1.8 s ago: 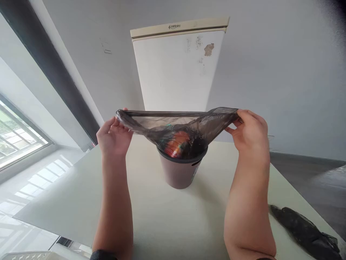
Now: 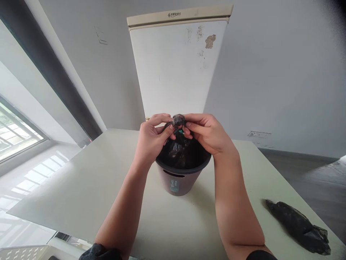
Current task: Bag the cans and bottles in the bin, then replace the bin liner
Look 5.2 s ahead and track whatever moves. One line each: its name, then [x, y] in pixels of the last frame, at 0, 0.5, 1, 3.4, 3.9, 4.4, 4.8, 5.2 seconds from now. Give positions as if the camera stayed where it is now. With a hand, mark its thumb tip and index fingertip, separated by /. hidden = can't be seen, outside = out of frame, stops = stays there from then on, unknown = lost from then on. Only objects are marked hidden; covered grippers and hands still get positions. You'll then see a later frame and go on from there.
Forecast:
filled black trash bag: [180, 147] [177, 148] [181, 150] hidden hidden outside [276, 226] [276, 226]
empty black bin liner: [298, 226] [298, 226] [298, 226] [298, 226] [298, 226] [298, 226] [298, 226] [264, 198]
mauve plastic waste bin: [181, 172] [181, 172] [181, 172] [180, 162] [179, 161] [180, 162] stops
left hand: [180, 126]/[177, 124] [175, 127]/[175, 120] [180, 128]/[173, 143] [163, 135]/[171, 133] [168, 136]/[171, 132] [168, 136]/[172, 133] [168, 135]/[172, 134] [165, 129]/[171, 129]
right hand: [184, 124]/[180, 123] [176, 136]/[185, 122] [188, 136]/[186, 140] unknown

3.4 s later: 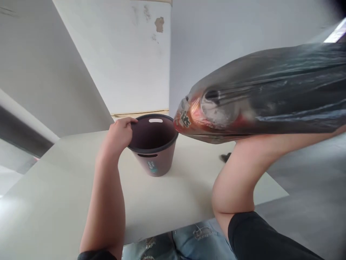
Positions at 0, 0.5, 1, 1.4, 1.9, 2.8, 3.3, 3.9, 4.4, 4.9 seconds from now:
filled black trash bag: hidden hidden [233, 183] [219, 163] stops
empty black bin liner: [225, 157] [225, 157] [225, 157] [225, 157] [190, 136] [133, 103] [141, 117] [152, 118] [148, 119] [130, 148]
left hand: [130, 125]/[139, 122] [136, 125]/[139, 121] [136, 125]/[139, 122] [135, 124]/[140, 123] [130, 118]/[136, 117] [92, 95]/[104, 112] [85, 90]/[98, 108] [102, 110]/[104, 113] [125, 113]/[123, 105] [104, 114]/[109, 104]

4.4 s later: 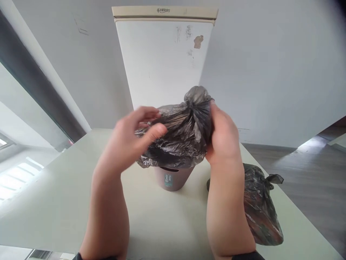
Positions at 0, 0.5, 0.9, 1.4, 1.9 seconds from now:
empty black bin liner: [178, 131] [153, 158] [163, 129] [181, 141] [197, 113]
left hand: [161, 124]/[159, 114] [142, 121]/[149, 112] [130, 117]/[134, 110] [141, 121]/[145, 123] [136, 113]/[136, 98]
right hand: [211, 99]/[199, 110] [167, 238]/[168, 199] [214, 108]/[207, 111] [246, 98]/[234, 100] [250, 98]/[236, 101]

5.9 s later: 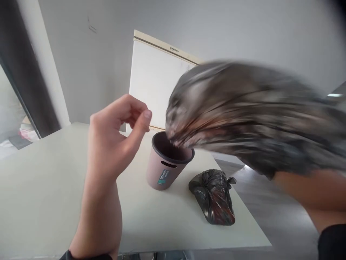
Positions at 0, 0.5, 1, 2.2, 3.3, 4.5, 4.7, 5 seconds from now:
empty black bin liner: hidden hidden [175, 159] [174, 158] [179, 135] [177, 160] [176, 155] [172, 150]
left hand: [153, 113]/[154, 122] [160, 130]/[159, 132] [152, 150]/[157, 159] [162, 142]/[153, 148] [152, 114]/[154, 112] [157, 149]/[153, 147] [156, 151]/[153, 138] [157, 154]/[155, 144]

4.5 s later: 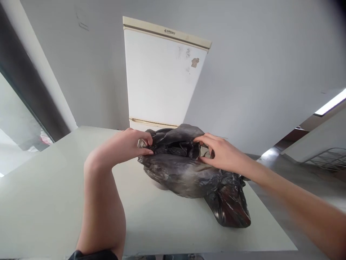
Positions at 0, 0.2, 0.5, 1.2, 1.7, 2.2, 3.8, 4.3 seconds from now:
empty black bin liner: [178, 160] [178, 154] [173, 149] [175, 150] [176, 151] [178, 156] [174, 146] [175, 146]
left hand: [153, 150]/[150, 148] [153, 153]/[152, 138] [156, 155]/[155, 143] [159, 159]/[160, 151] [155, 166]/[156, 158] [155, 168]/[150, 164] [166, 173]/[163, 176] unknown
right hand: [200, 157]/[193, 144] [199, 156]/[189, 132] [194, 142]/[184, 128] [173, 127]/[172, 134] [179, 127]/[176, 130] [200, 163]/[198, 161] [188, 145]/[194, 150] [197, 159]/[203, 162]

